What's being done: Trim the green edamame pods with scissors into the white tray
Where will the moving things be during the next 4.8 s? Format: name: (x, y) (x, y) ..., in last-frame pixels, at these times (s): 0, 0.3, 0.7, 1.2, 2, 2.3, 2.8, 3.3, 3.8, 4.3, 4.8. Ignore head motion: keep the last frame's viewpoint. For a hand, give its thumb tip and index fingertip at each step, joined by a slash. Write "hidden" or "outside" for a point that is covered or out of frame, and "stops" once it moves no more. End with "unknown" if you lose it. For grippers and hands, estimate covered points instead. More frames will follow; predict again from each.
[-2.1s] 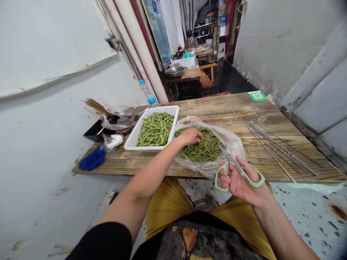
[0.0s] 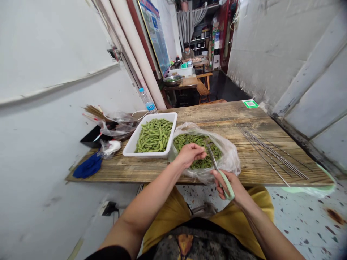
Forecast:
scissors with mint green handles: (220, 174) (225, 177) (225, 178) (224, 178) (220, 173) (220, 173) (220, 175) (222, 180) (223, 181) (223, 175) (218, 175)
green edamame pod: hidden hidden hidden hidden (208, 155) (207, 157) (209, 154) (146, 119) hidden hidden hidden
left hand: (204, 147)/(199, 149) (192, 147)/(194, 146) (200, 153)/(200, 152) (202, 152)/(203, 151) (213, 156)/(205, 158) (213, 154)/(205, 157) (213, 152)/(205, 154) (150, 118)/(149, 116) (199, 146)/(202, 147) (205, 149)/(206, 151) (208, 157)/(205, 163)
right hand: (212, 171)/(215, 180) (221, 172)/(216, 174) (221, 175)/(216, 177) (219, 175)/(218, 183) (214, 171)/(217, 180) (214, 172)/(217, 179) (214, 172)/(216, 180) (219, 177)/(214, 177) (218, 179)/(214, 179) (217, 172)/(218, 182) (211, 175)/(211, 179)

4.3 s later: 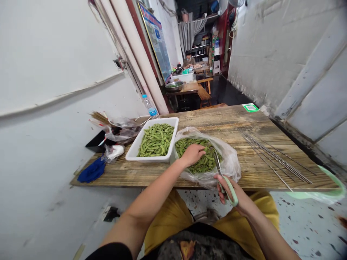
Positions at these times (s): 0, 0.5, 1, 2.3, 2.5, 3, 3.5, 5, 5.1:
left hand: (206, 153)/(207, 155) (208, 161)/(206, 167) (211, 156)/(205, 156) (210, 157)/(210, 161) (210, 159)/(209, 162) (208, 156)/(204, 158) (209, 158)/(205, 158) (210, 163)/(208, 167) (211, 163)/(209, 167)
right hand: (217, 176)/(219, 186) (211, 179)/(212, 183) (218, 175)/(214, 181) (216, 178)/(217, 184) (214, 177)/(216, 184) (214, 177)/(214, 182) (210, 176)/(214, 184) (213, 180)/(211, 178) (213, 181)/(211, 178)

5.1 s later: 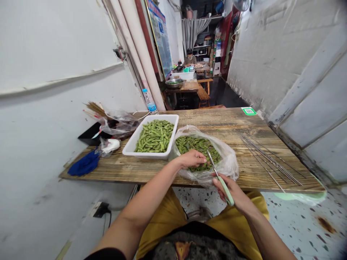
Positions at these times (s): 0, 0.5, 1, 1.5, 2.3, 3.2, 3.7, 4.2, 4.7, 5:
green edamame pod: hidden hidden hidden hidden hidden hidden (206, 160) (205, 151) (204, 155) (152, 122)
left hand: (211, 162)/(208, 166) (211, 162)/(208, 166) (210, 159)/(205, 161) (210, 155)/(206, 157) (210, 157)/(207, 157) (205, 151)/(205, 152) (209, 163)/(204, 161) (211, 151)/(206, 151) (209, 155)/(203, 155) (156, 121)/(156, 118)
right hand: (213, 180)/(210, 177) (212, 180)/(210, 178) (212, 180)/(210, 179) (213, 173)/(211, 181) (211, 177)/(213, 184) (220, 177)/(218, 186) (212, 180)/(211, 182) (219, 175)/(211, 177) (213, 174)/(210, 178) (221, 175)/(212, 178)

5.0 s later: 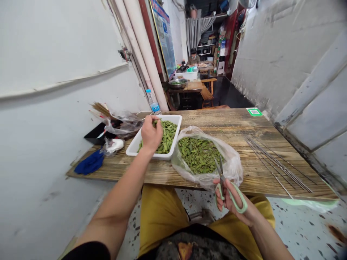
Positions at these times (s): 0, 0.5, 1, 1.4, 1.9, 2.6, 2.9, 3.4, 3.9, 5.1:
left hand: (159, 122)/(159, 119) (198, 165)/(205, 160) (200, 154)/(200, 154) (202, 169)/(209, 161) (205, 157)/(209, 153) (209, 160)/(207, 161) (212, 165)/(208, 167) (212, 160)/(208, 160) (210, 161)/(207, 161) (209, 157)/(208, 161)
right hand: (225, 179)/(216, 182) (223, 184)/(216, 185) (224, 186)/(218, 186) (225, 187)/(219, 187) (227, 188)/(221, 187) (224, 188)/(220, 188) (218, 184)/(214, 185) (218, 184)/(214, 184) (216, 183)/(216, 189) (218, 181)/(219, 190)

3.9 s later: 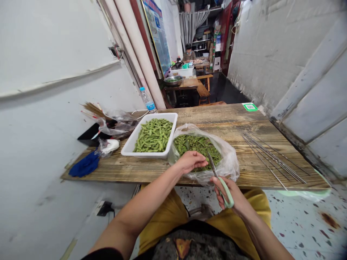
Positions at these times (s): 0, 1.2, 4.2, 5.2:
scissors with mint green handles: (219, 179) (219, 178) (246, 162) (223, 177)
small handful of edamame pods: (205, 162) (202, 155) (216, 148) (206, 156)
left hand: (206, 158)/(203, 158) (205, 153)/(204, 157) (222, 146)/(218, 148) (211, 154)/(208, 159)
right hand: (212, 178)/(213, 185) (214, 177)/(215, 185) (235, 165)/(231, 162) (217, 183)/(216, 167)

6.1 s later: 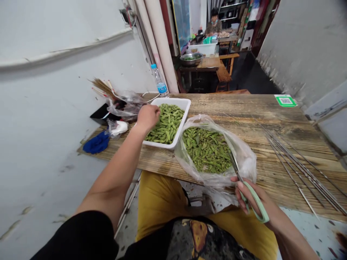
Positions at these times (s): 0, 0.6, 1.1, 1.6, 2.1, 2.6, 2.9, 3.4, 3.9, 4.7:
scissors with mint green handles: (243, 186) (240, 190) (234, 185) (233, 185) (234, 188) (235, 189) (235, 187) (243, 185) (243, 192) (243, 191)
green edamame pod: hidden hidden (216, 159) (213, 152) (211, 155) (216, 159) (216, 165) (202, 140) hidden hidden
left hand: (157, 111)/(158, 112) (215, 158)/(218, 159) (219, 159)/(217, 162) (218, 155)/(215, 153) (217, 154)/(216, 156) (219, 157)/(212, 154) (221, 160)/(214, 161) (205, 147)/(208, 139) (214, 149)/(219, 145) (220, 153)/(217, 155)
right hand: (236, 183)/(229, 179) (238, 180)/(228, 186) (226, 183)/(220, 181) (225, 184)/(222, 182) (226, 189)/(222, 184) (228, 187)/(221, 185) (228, 187)/(222, 185) (238, 184)/(229, 179) (238, 190)/(230, 187) (237, 189)/(230, 189)

